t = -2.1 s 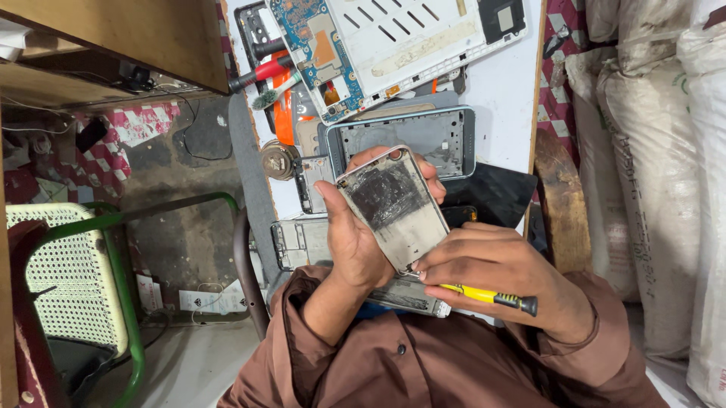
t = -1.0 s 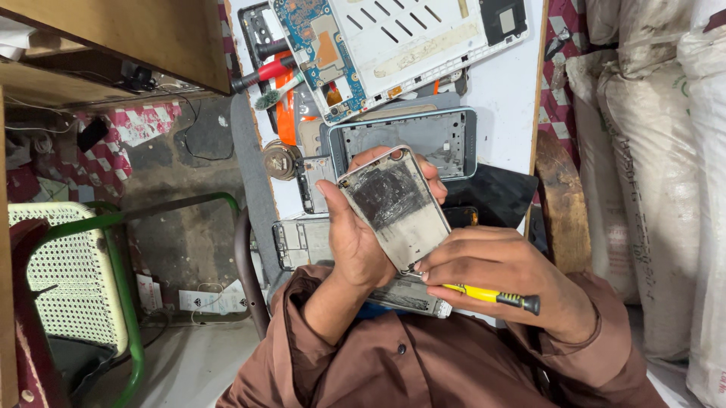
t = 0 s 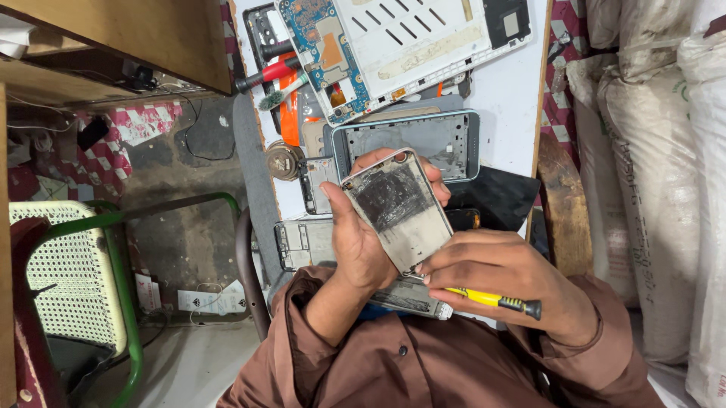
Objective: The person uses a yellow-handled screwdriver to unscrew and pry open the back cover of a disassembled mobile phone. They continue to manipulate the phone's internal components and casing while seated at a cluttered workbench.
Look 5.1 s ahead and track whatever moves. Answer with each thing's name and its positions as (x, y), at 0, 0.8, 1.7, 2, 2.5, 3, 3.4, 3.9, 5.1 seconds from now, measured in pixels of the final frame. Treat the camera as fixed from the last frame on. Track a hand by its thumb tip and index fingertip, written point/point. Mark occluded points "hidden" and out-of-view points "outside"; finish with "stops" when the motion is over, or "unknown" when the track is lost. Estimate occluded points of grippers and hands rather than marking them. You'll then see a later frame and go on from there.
right hand: (438, 303)/(433, 284) (436, 294)/(435, 278) (433, 297)/(433, 282) (434, 297)/(432, 281) (433, 295)/(435, 281) (434, 295)/(434, 278) (435, 296)/(435, 279) (431, 292)/(434, 276) (427, 288)/(432, 275)

